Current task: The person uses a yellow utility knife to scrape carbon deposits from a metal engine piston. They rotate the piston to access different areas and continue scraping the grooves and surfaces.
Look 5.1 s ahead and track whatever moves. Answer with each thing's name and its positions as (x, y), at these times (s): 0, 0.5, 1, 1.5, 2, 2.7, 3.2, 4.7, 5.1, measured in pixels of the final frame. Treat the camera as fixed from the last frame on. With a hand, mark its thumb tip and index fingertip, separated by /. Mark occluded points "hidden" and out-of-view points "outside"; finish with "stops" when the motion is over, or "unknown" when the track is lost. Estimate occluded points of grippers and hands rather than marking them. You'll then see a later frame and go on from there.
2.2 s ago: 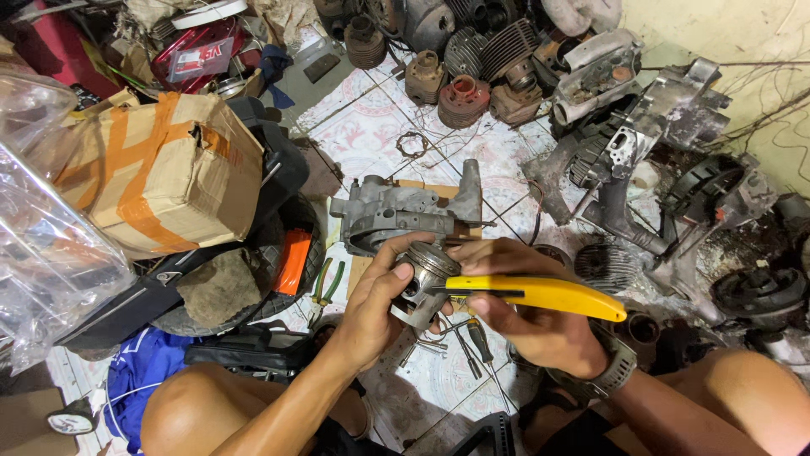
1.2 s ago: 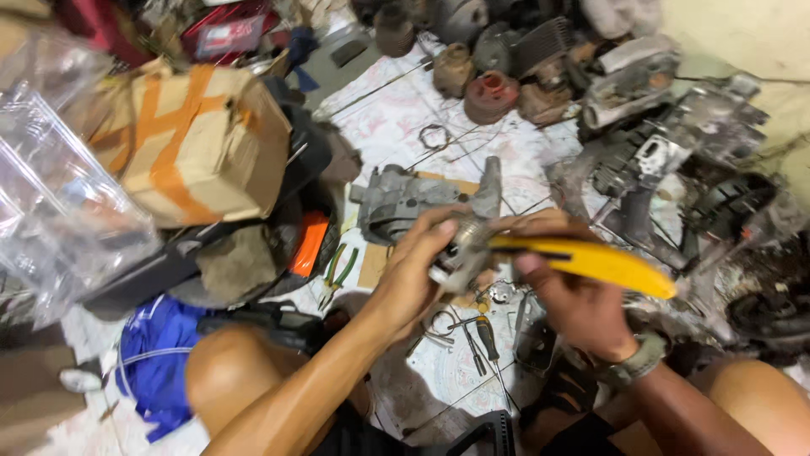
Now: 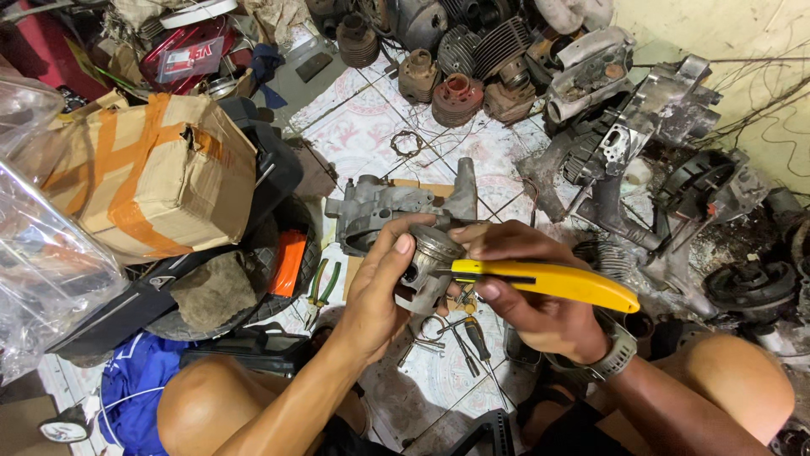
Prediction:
yellow utility knife: (544, 280) (543, 280) (536, 285) (534, 292) (534, 298) (529, 292) (530, 292) (531, 286) (520, 296)
right hand: (481, 282)/(477, 255) (480, 283)/(480, 253) (467, 292)/(464, 266) (470, 302)/(466, 273) (467, 308)/(467, 280) (467, 302)/(461, 275) (466, 294)/(466, 272) (471, 284)/(466, 260) (460, 306)/(460, 284)

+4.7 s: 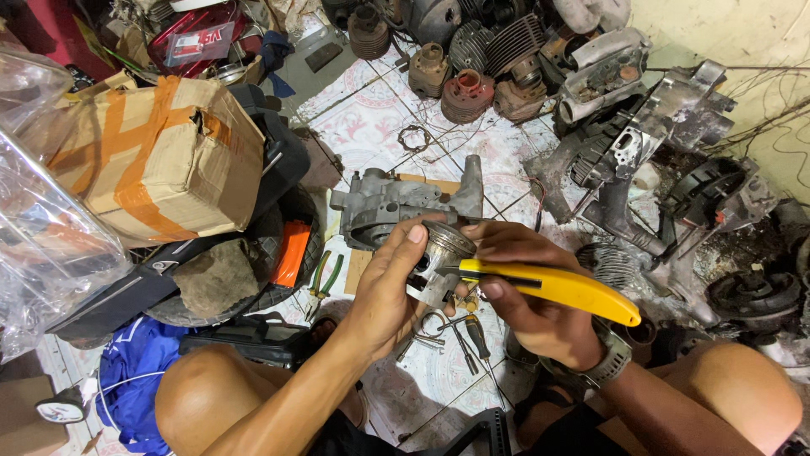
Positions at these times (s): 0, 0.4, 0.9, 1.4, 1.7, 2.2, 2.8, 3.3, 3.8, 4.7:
yellow utility knife: (551, 285) (540, 294) (543, 290) (549, 283) (547, 288) (542, 292) (576, 276) (608, 278) (601, 294) (622, 288)
metal engine piston: (438, 263) (437, 263) (438, 263) (437, 264) (438, 265) (438, 264) (441, 266) (440, 264) (437, 271) (441, 281)
left hand: (421, 231)/(443, 224) (419, 232)/(442, 224) (419, 232)/(442, 224) (421, 232)/(445, 227) (421, 233)/(442, 223) (421, 231)/(443, 226) (429, 243)/(441, 225) (457, 273)/(448, 218) (400, 235)/(440, 222) (452, 301)/(436, 221)
right hand: (488, 280)/(484, 256) (477, 301)/(479, 279) (479, 291)/(477, 266) (485, 283)/(489, 260) (477, 292)/(475, 273) (476, 296)/(472, 272) (514, 270)/(514, 245) (544, 273)/(538, 243) (532, 287)/(529, 253) (552, 274)/(549, 244)

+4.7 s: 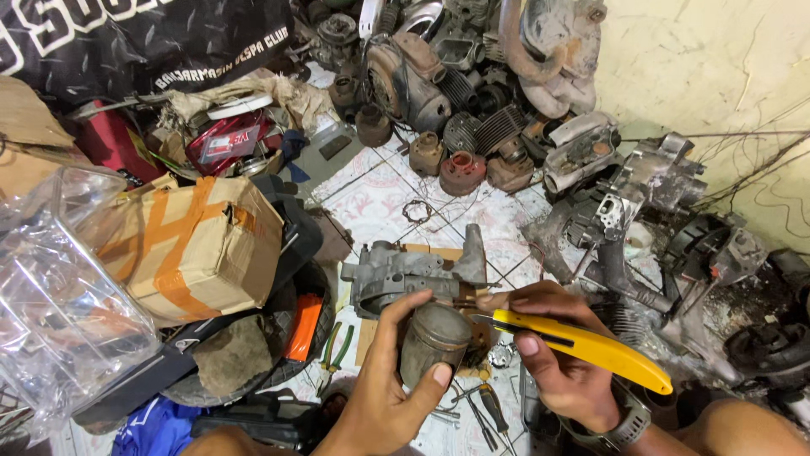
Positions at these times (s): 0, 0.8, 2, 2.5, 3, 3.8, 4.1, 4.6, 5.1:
yellow utility knife: (583, 346) (563, 339) (527, 354) (524, 360) (553, 334) (532, 334) (527, 340) (529, 351) (529, 350)
metal engine piston: (434, 346) (426, 340) (426, 341) (424, 344) (399, 324) (385, 339) stops
left hand: (443, 364)/(428, 294) (411, 333)/(422, 282) (438, 350)/(416, 294) (435, 354)/(416, 298) (408, 355)/(392, 289) (389, 331)/(383, 308) stops
right hand: (525, 336)/(521, 310) (513, 341)/(505, 313) (472, 337)/(479, 314) (465, 345)/(472, 317) (493, 333)/(485, 309) (450, 340)/(457, 319) (447, 352)/(451, 329) stops

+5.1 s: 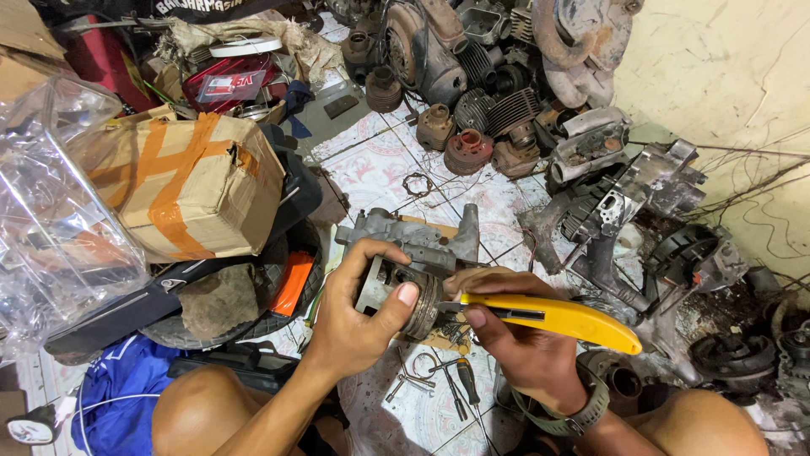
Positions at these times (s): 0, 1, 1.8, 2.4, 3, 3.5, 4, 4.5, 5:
yellow utility knife: (551, 315) (547, 320) (548, 318) (545, 320) (546, 317) (543, 320) (544, 320) (538, 355) (541, 357)
right hand: (470, 310)/(478, 290) (465, 315)/(470, 295) (467, 310)/(475, 289) (462, 317)/(462, 292) (466, 308)/(471, 288) (462, 314)/(461, 289) (461, 315)/(461, 292) (449, 326)/(458, 306) (450, 325)/(459, 313)

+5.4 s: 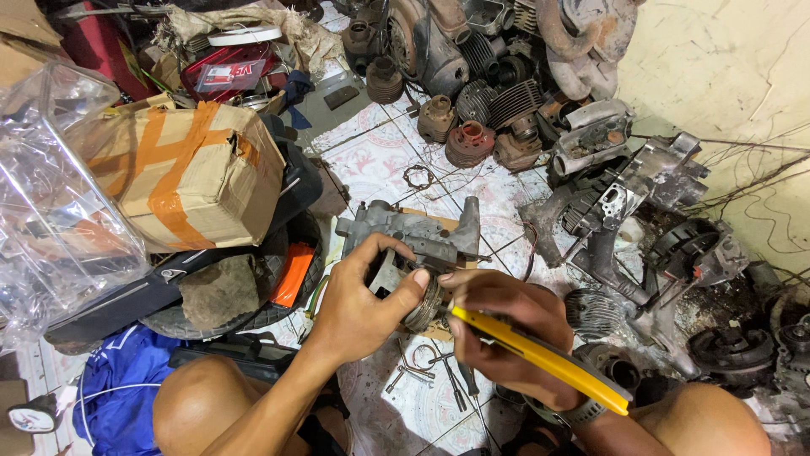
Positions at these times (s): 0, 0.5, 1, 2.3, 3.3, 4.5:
yellow utility knife: (542, 355) (544, 350) (544, 348) (558, 352) (564, 329) (565, 348)
left hand: (420, 273)/(409, 264) (418, 274)/(407, 262) (418, 273)/(409, 262) (418, 288)/(413, 263) (420, 295)/(414, 262) (419, 296)/(413, 264)
right hand: (452, 319)/(460, 304) (452, 316)/(465, 305) (456, 310)/(468, 300) (465, 321)/(475, 304) (473, 313)/(484, 298) (471, 321)/(482, 312)

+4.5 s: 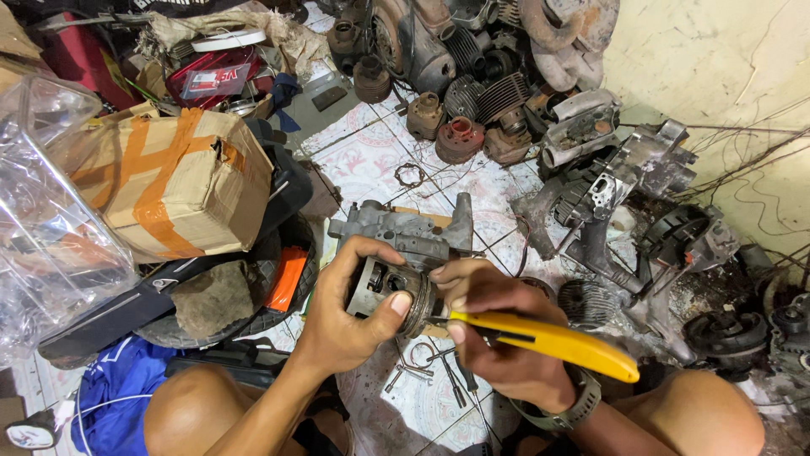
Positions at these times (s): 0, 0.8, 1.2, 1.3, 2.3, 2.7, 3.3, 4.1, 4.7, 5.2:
yellow utility knife: (545, 339) (544, 326) (548, 325) (547, 327) (549, 311) (547, 320) (547, 326) (551, 323) stops
right hand: (452, 318)/(463, 308) (456, 316)/(466, 301) (459, 315)/(472, 303) (458, 317)/(472, 301) (461, 305)/(471, 290) (458, 315)/(471, 296) (463, 319)/(474, 301) (464, 317)/(475, 303) (466, 313)/(478, 295) (465, 314)/(477, 295)

